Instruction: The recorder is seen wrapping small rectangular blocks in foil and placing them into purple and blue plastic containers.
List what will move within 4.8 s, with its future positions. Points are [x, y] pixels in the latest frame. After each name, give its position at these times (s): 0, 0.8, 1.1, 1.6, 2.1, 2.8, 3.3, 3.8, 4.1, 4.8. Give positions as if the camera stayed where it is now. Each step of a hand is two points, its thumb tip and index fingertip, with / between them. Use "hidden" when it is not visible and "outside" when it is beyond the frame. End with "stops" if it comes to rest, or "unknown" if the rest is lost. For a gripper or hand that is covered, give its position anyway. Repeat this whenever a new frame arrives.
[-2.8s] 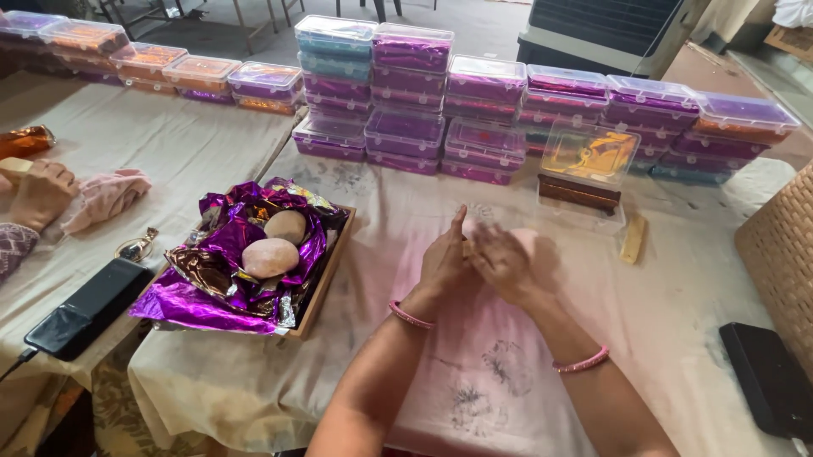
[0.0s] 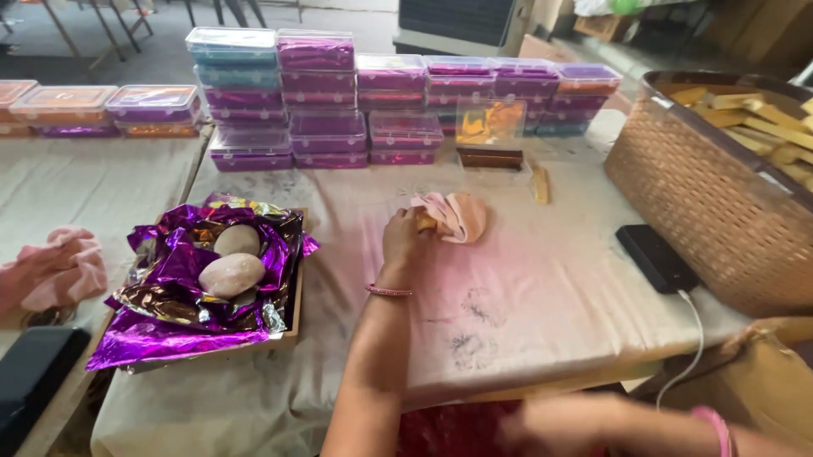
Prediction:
pink wiping cloth: [455, 215] [412, 191] [442, 187] [434, 200] [432, 198] [432, 198] [434, 194] [443, 194] stops
bundle of yellow rectangular blocks: [426, 222] [450, 205] [434, 213] [446, 205] [447, 203] [446, 202] [427, 215] stops
left hand: [431, 229]/[423, 210] [425, 217]/[398, 179] [423, 232]/[396, 183] [426, 232]/[401, 181] [422, 231]/[400, 181] [414, 226]/[398, 180] [420, 230]/[403, 186] [414, 228]/[402, 186] [413, 228]/[401, 186] [419, 231]/[393, 183]
right hand: [509, 428]/[486, 420] [417, 216]/[414, 198] [438, 203]/[441, 182] [426, 219]/[415, 203] [430, 218]/[420, 204] [421, 223]/[409, 208] [422, 216]/[417, 199] [418, 221]/[424, 192] [419, 217]/[417, 196] [433, 207]/[432, 194]

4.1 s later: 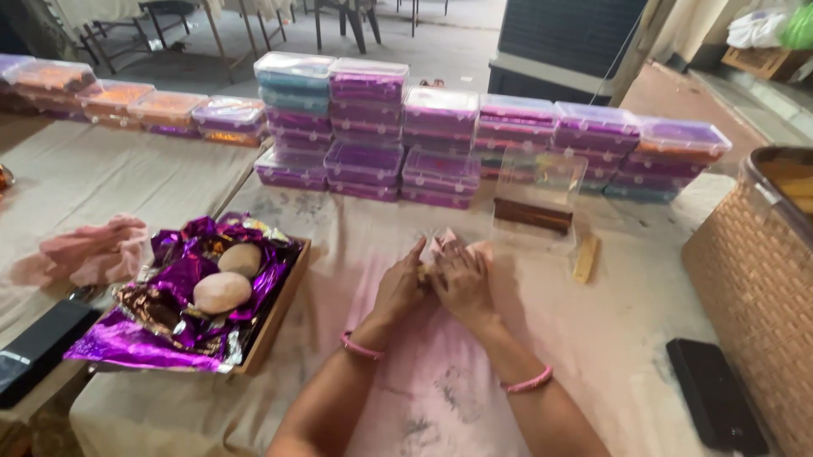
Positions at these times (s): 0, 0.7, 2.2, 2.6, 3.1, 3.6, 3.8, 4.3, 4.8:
pink wiping cloth: [462, 251] [463, 251] [471, 256] [396, 255] [493, 232] [433, 230] [498, 216] [432, 259] [483, 227]
bundle of yellow rectangular blocks: [442, 270] [440, 269] [469, 255] [429, 229] [468, 273] [463, 234] [478, 273] [409, 230] [448, 265]
left hand: [427, 282]/[421, 236] [432, 286]/[413, 231] [446, 271]/[445, 257] [430, 251]/[444, 245] [448, 268]/[460, 267] [436, 255]/[452, 251] [465, 271]/[480, 270] [402, 239]/[408, 226] [432, 279]/[417, 262]
right hand: [434, 272]/[436, 249] [450, 265]/[452, 251] [489, 248]/[489, 237] [400, 298]/[394, 261] [515, 243]/[503, 244] [426, 280]/[432, 243] [490, 250]/[502, 225] [423, 271]/[435, 247] [493, 243]/[491, 239]

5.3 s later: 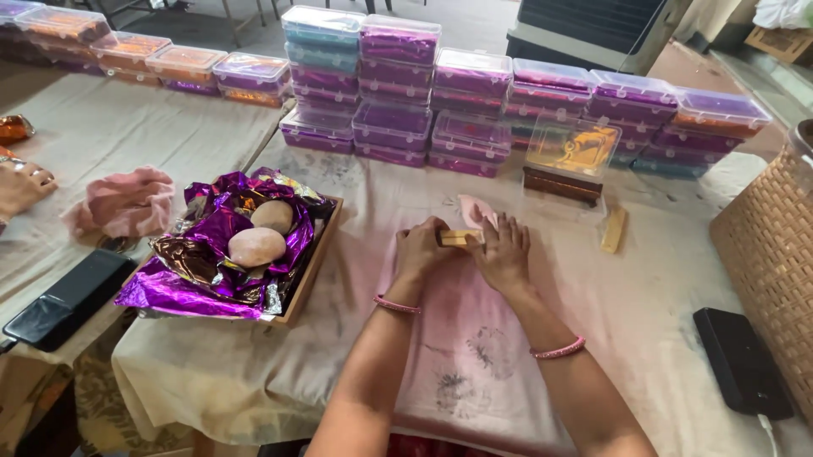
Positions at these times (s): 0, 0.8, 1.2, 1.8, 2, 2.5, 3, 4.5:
pink wiping cloth: [480, 215] [531, 213] [436, 225] [451, 223] [466, 236] [469, 232] [510, 225] [493, 234]
bundle of yellow rectangular blocks: [473, 237] [484, 244] [494, 248] [500, 248] [486, 250] [501, 251] [487, 247] [480, 208]
left hand: [465, 248]/[447, 233] [464, 255]/[449, 233] [460, 253]/[452, 239] [462, 249]/[450, 237] [472, 260]/[454, 241] [456, 245]/[447, 235] [469, 261]/[454, 239] [461, 227]/[471, 222]
right hand: [472, 241]/[487, 218] [534, 219]/[539, 214] [484, 229]/[481, 225] [470, 250]/[458, 246] [488, 248]/[479, 244] [461, 254]/[451, 240] [511, 235]/[515, 232] [465, 257]/[477, 251]

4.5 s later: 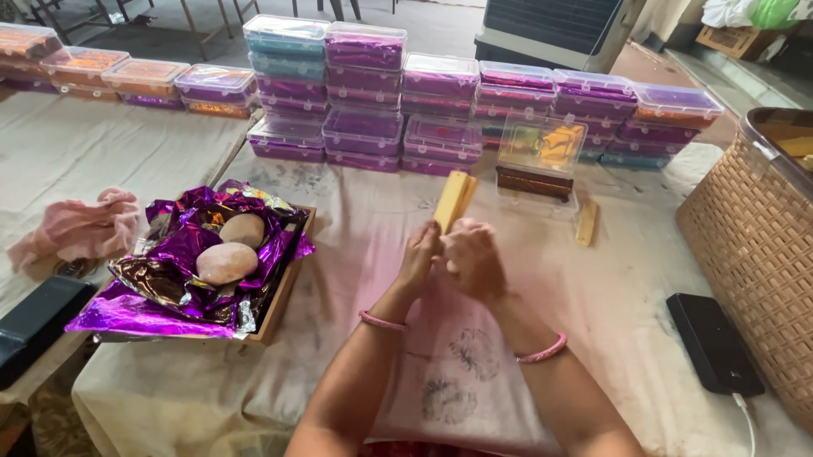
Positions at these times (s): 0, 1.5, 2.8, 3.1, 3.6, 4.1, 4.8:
pink wiping cloth: [465, 232] [464, 222] [522, 230] [465, 226] [464, 242] [414, 233] [461, 198]
bundle of yellow rectangular blocks: [452, 207] [452, 208] [499, 239] [483, 252] [452, 254] [418, 223] [456, 253]
left hand: [434, 227]/[444, 221] [444, 244]/[460, 227] [478, 266]/[490, 239] [465, 266]/[468, 252] [454, 262]/[437, 234] [419, 222]/[415, 208] [455, 231]/[461, 212]
right hand: [439, 257]/[451, 250] [431, 257]/[433, 230] [525, 221]/[525, 219] [459, 237]/[456, 232] [469, 238]/[477, 237] [420, 264]/[423, 225] [467, 229]/[477, 202]

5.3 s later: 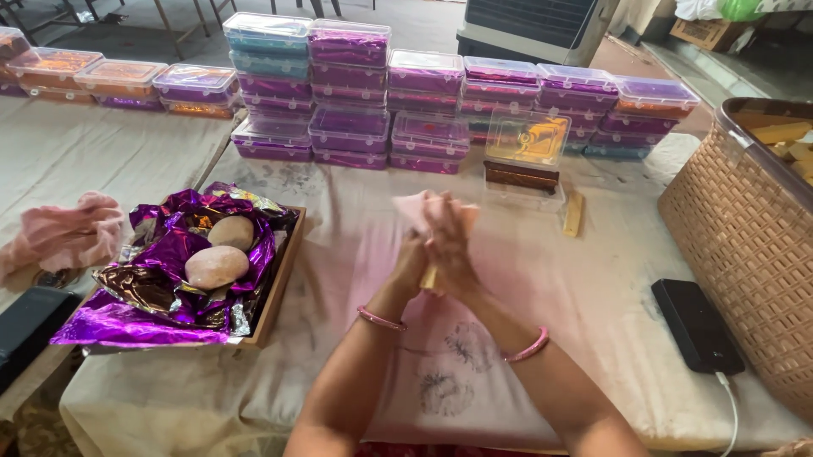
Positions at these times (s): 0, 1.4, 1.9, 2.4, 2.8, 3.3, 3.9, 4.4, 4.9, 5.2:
pink wiping cloth: [432, 212] [457, 178] [418, 253] [489, 221] [461, 219] [494, 203] [431, 224] [467, 251] [407, 294] [419, 279]
bundle of yellow rectangular blocks: [432, 258] [443, 260] [381, 218] [454, 260] [436, 234] [451, 265] [436, 216] [454, 258] [407, 215] [389, 224]
left hand: [439, 229]/[443, 212] [446, 234]/[455, 219] [375, 211]/[372, 202] [456, 244]/[467, 237] [424, 225]/[441, 220] [454, 243]/[468, 248] [422, 232]/[434, 222] [455, 246]/[465, 245] [397, 220]/[403, 212] [376, 209]/[357, 192]
right hand: [436, 236]/[430, 203] [468, 216]/[476, 198] [408, 288]/[407, 269] [486, 214]/[494, 200] [427, 246]/[434, 212] [464, 225]/[465, 208] [404, 275]/[396, 254] [492, 221]/[497, 208] [410, 255]/[426, 224] [417, 259]/[417, 231]

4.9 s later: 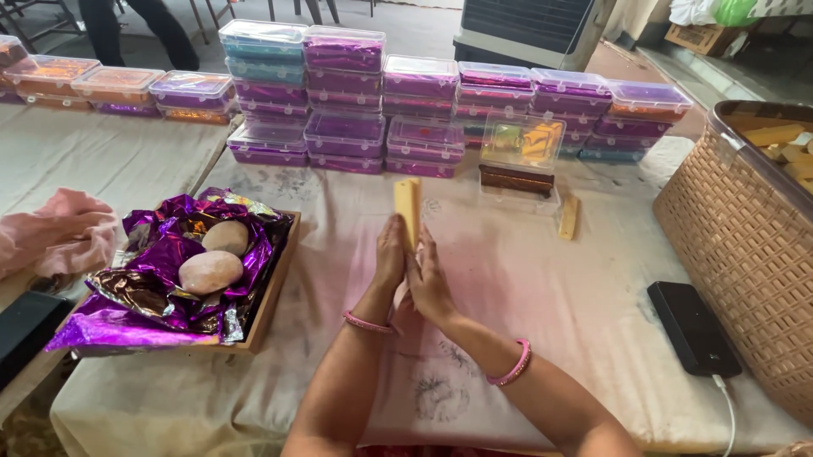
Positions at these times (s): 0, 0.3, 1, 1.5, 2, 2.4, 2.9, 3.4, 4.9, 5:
pink wiping cloth: [406, 294] [418, 280] [438, 225] [476, 250] [494, 229] [499, 236] [514, 233] [491, 239] [449, 215] [420, 217]
bundle of yellow rectangular blocks: [406, 216] [388, 224] [464, 245] [453, 244] [453, 243] [453, 246] [459, 245] [453, 250] [455, 248] [439, 228]
left hand: [396, 220]/[402, 213] [375, 210]/[356, 193] [431, 257]/[424, 240] [438, 265]/[425, 245] [436, 262]/[417, 215] [441, 265]/[421, 210] [439, 266]/[422, 207] [434, 263]/[424, 207] [447, 243]/[454, 231] [424, 231]/[436, 224]
right hand: [409, 255]/[425, 224] [416, 260]/[416, 231] [427, 248]/[418, 229] [462, 227]/[479, 207] [436, 242]/[438, 225] [440, 237]/[450, 231] [479, 227]/[487, 211] [439, 244]/[443, 225] [476, 216]/[489, 197] [441, 227]/[459, 203]

